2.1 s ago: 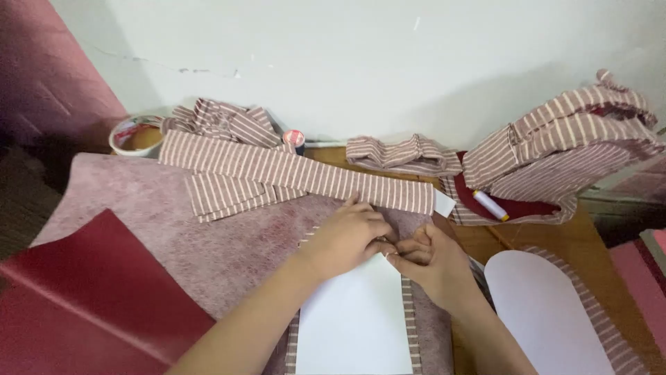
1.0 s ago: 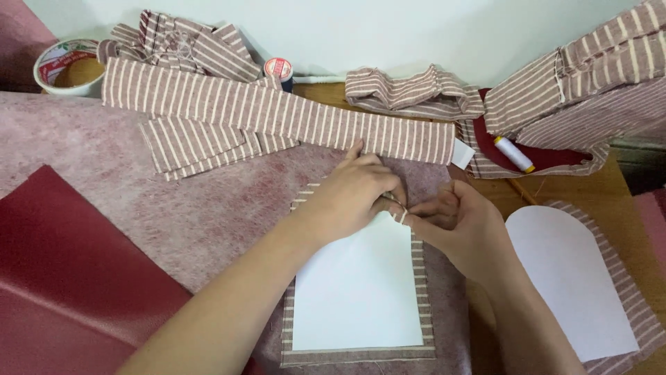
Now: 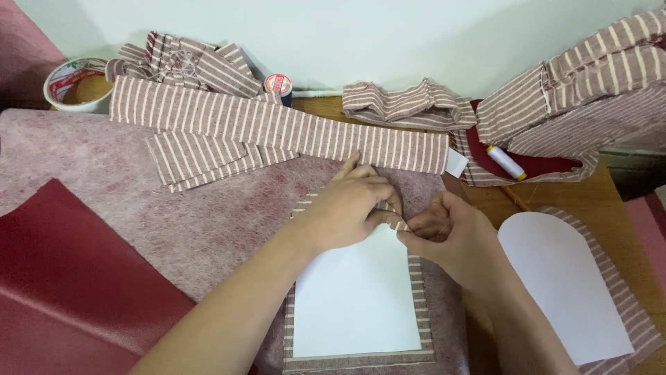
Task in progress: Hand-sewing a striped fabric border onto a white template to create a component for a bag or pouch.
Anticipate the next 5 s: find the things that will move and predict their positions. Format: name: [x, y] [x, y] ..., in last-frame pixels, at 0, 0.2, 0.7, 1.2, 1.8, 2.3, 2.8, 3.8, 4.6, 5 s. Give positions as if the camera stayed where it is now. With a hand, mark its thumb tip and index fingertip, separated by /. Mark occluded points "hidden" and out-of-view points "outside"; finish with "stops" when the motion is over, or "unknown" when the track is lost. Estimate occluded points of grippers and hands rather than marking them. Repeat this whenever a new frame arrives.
sewing needle with thread: [401, 220] [400, 219] [399, 217] [378, 257] [383, 254] [406, 220] [407, 221] [440, 222] [441, 218] [407, 225]
left hand: [398, 225]/[388, 209] [397, 227]/[389, 211] [399, 227]/[392, 210] [399, 227]/[398, 219] [396, 225]/[398, 218] [396, 229]/[395, 212] [402, 223]/[400, 210] [401, 231]/[398, 218] stops
right hand: [405, 239]/[435, 230] [405, 239]/[436, 229] [405, 233]/[434, 228] [370, 317]/[362, 261] [373, 317]/[376, 252] [398, 229]/[430, 226] [409, 231]/[426, 227] [445, 225]/[449, 250] [445, 220]/[443, 242] [410, 242]/[420, 226]

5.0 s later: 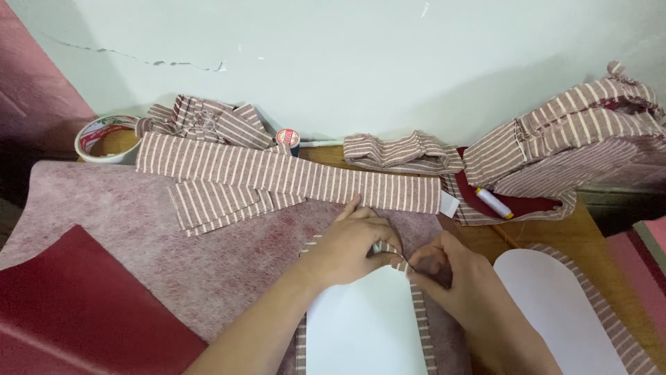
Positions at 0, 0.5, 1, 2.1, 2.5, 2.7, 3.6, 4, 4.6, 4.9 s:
sewing needle with thread: [407, 262] [406, 259] [446, 248] [411, 267] [410, 265] [409, 263] [410, 265] [404, 261] [412, 242] [536, 182]
right hand: [410, 279]/[419, 263] [412, 270]/[434, 263] [451, 250]/[442, 262] [418, 287]/[422, 293] [417, 285]/[421, 293] [416, 284]/[421, 291] [408, 286]/[416, 298] [402, 274]/[412, 292] [414, 240]/[413, 240] [586, 181]/[592, 183]

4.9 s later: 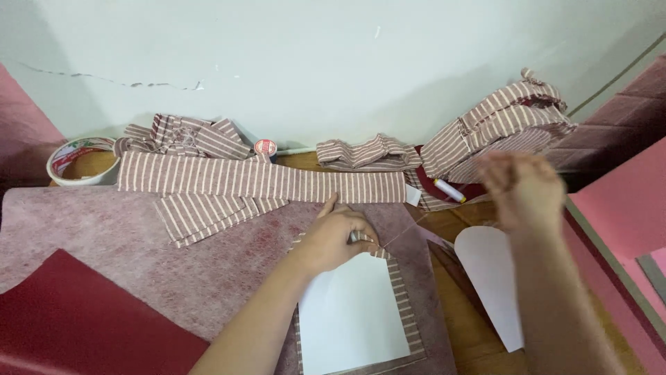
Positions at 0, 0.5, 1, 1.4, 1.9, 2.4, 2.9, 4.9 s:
sewing needle with thread: [479, 167] [432, 191] [387, 238] [383, 244] [384, 243] [382, 245] [381, 243] hidden
right hand: [515, 162]/[518, 163] [443, 211]/[441, 193] [393, 233]/[389, 234] [390, 237]/[389, 235] [388, 239]/[386, 237] [386, 243]/[383, 241] [387, 242]/[380, 232] [593, 228]/[587, 253]

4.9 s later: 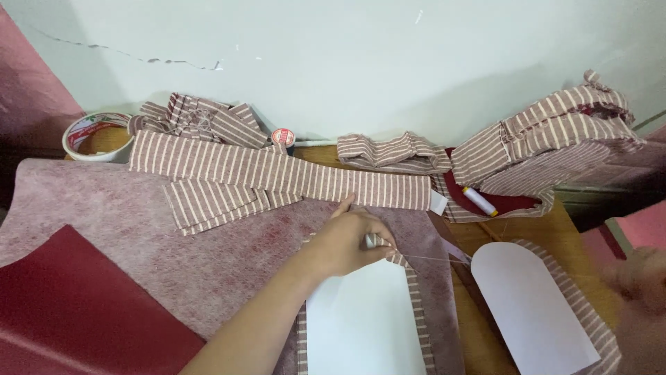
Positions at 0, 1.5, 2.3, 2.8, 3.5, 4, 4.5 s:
sewing needle with thread: hidden [403, 260] [401, 260] [393, 258] [394, 253] [395, 248] [398, 243]
right hand: [654, 268]/[642, 295] [409, 273]/[416, 284] [406, 273]/[416, 282] [398, 271]/[407, 276] [399, 258]/[411, 259] [396, 248]/[401, 245] [402, 236]/[399, 236]

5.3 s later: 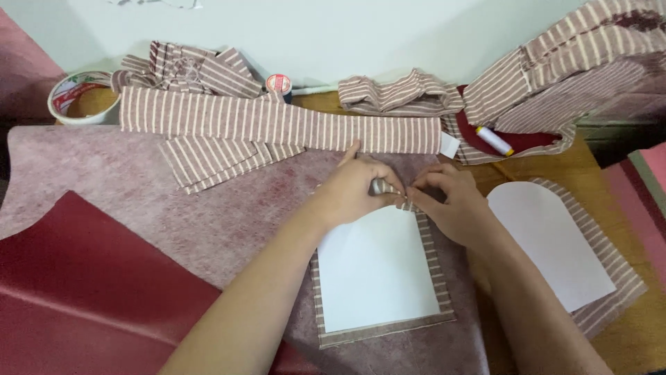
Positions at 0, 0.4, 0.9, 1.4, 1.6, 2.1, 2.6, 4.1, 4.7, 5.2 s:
sewing needle with thread: [406, 195] [403, 195] [520, 147] [442, 169] [415, 177] [403, 196] [379, 138] [400, 191] [367, 143] [402, 190]
left hand: [402, 205]/[400, 195] [400, 204]/[398, 192] [401, 207]/[398, 200] [403, 207]/[399, 201] [402, 207]/[401, 195] [400, 204]/[398, 194] [375, 146]/[379, 141] [396, 191]/[394, 192] [365, 143]/[370, 144] [399, 192]/[396, 190]
right hand: [409, 189]/[417, 193] [407, 187]/[411, 195] [573, 133]/[560, 134] [559, 132]/[541, 132] [422, 178]/[440, 176] [405, 208]/[425, 201] [404, 207]/[428, 200] [408, 197]/[429, 199] [405, 205]/[427, 197] [406, 205]/[427, 195]

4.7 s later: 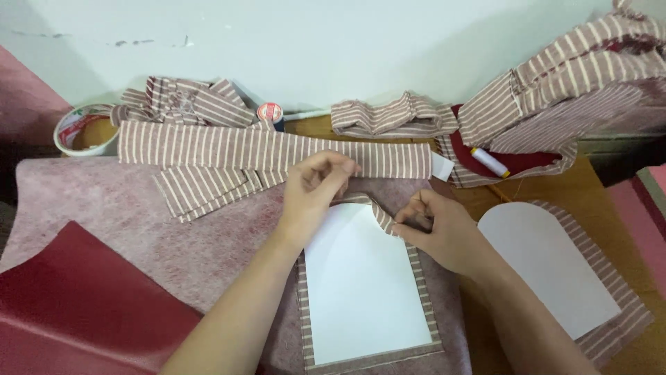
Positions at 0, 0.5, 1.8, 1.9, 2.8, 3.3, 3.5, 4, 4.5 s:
sewing needle with thread: [357, 170] [396, 213] [390, 213] [390, 213] [414, 204] [402, 219] [402, 219] [401, 221] [397, 222]
left hand: [355, 170]/[360, 170] [393, 215]/[391, 212] [384, 221]/[380, 214] [384, 221]/[379, 215] [391, 226]/[382, 218] stops
right hand: [399, 228]/[420, 221] [400, 229]/[420, 220] [399, 227]/[421, 222] [398, 227]/[421, 221] [428, 199]/[418, 198] [414, 211]/[413, 210] [414, 212]/[412, 212] [413, 216]/[409, 215] [404, 218]/[401, 215]

